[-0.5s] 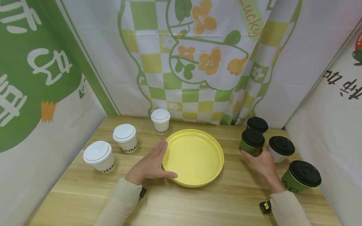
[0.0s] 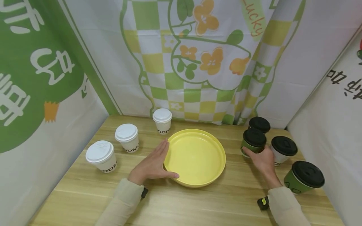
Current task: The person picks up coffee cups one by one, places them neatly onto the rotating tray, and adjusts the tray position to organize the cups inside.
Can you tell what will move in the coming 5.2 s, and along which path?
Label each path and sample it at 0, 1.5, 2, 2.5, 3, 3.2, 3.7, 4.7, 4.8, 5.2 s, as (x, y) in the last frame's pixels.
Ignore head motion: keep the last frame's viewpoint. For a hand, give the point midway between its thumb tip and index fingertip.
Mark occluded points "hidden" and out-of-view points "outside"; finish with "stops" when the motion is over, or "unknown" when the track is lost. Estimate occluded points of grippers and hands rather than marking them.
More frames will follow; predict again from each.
small green cup with black lid: (253, 143) (207, 138) (184, 146) (176, 152) (175, 153) stops
right hand: (244, 143) (198, 142) (178, 149) (170, 154) (169, 156) (170, 157) (201, 143) (247, 136) (248, 135) (250, 133)

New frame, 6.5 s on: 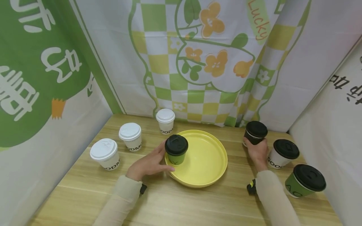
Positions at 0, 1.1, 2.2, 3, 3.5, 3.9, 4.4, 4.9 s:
small green cup with black lid: (176, 149) (178, 141) (185, 134) stops
black cup with black lid: (255, 134) (244, 130) (199, 144) (178, 153) stops
right hand: (247, 136) (234, 131) (189, 149) (171, 155) (170, 156) (170, 155) (172, 155) (190, 152)

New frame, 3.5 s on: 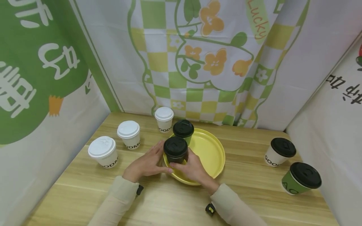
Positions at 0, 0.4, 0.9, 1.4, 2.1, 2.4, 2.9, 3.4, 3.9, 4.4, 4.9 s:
large green cup with black lid: (300, 178) (300, 178) (300, 178) (300, 178) (300, 178) (300, 178) (300, 178) (300, 178) (301, 179) (300, 179) (293, 176)
right hand: (169, 154) (169, 153) (170, 153) (188, 150) (237, 139) (261, 139) (297, 148) (308, 166) (299, 174) (295, 175) (288, 172)

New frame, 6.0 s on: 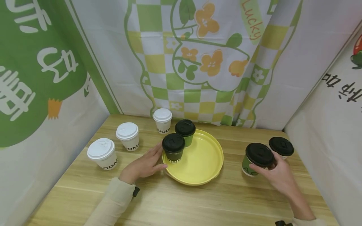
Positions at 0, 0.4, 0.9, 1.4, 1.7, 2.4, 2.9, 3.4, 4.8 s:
small green cup with black lid: (186, 132) (189, 132) (190, 132) (193, 132) stops
black cup with black lid: (174, 148) (174, 145) (174, 144) (176, 140) stops
large green cup with black lid: (257, 159) (240, 154) (219, 153) (206, 155) (199, 156) (181, 160) (178, 159) stops
right hand: (248, 155) (232, 151) (212, 150) (199, 152) (191, 154) (174, 156) (171, 157) (172, 155) (204, 153)

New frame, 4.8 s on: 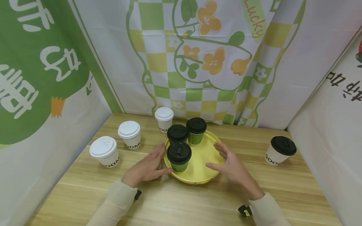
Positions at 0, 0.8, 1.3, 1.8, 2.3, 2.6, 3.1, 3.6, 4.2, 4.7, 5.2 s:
small green cup with black lid: (196, 131) (196, 131) (196, 131) (196, 131) (196, 131) (196, 131) (196, 131) (197, 131) (206, 134) (208, 136) (212, 141)
black cup with black lid: (178, 137) (178, 137) (178, 137) (178, 137) (178, 137) (178, 137) (178, 137) (179, 136) (185, 132) (188, 132) (194, 131)
large green cup with black lid: (179, 157) (179, 157) (179, 157) (179, 157) (179, 157) (179, 157) (179, 157) (178, 156) (174, 148) (174, 145) (176, 139)
white cup with black lid: (280, 151) (280, 151) (280, 151) (280, 151) (280, 151) (280, 151) (279, 150) (279, 152) (279, 152) (276, 151) (269, 150)
right hand: (205, 152) (245, 161) (262, 167) (271, 164) (272, 154) (269, 153) (269, 149) (269, 150) (269, 150) (265, 150) (259, 150)

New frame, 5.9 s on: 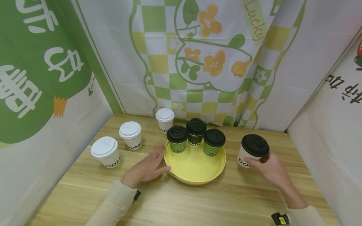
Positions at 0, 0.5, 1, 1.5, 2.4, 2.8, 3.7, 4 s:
white cup with black lid: (252, 151) (234, 152) (214, 154) (197, 155) (181, 159) stops
right hand: (242, 151) (224, 154) (204, 154) (188, 156) (173, 158) (172, 158) (173, 157) (183, 158)

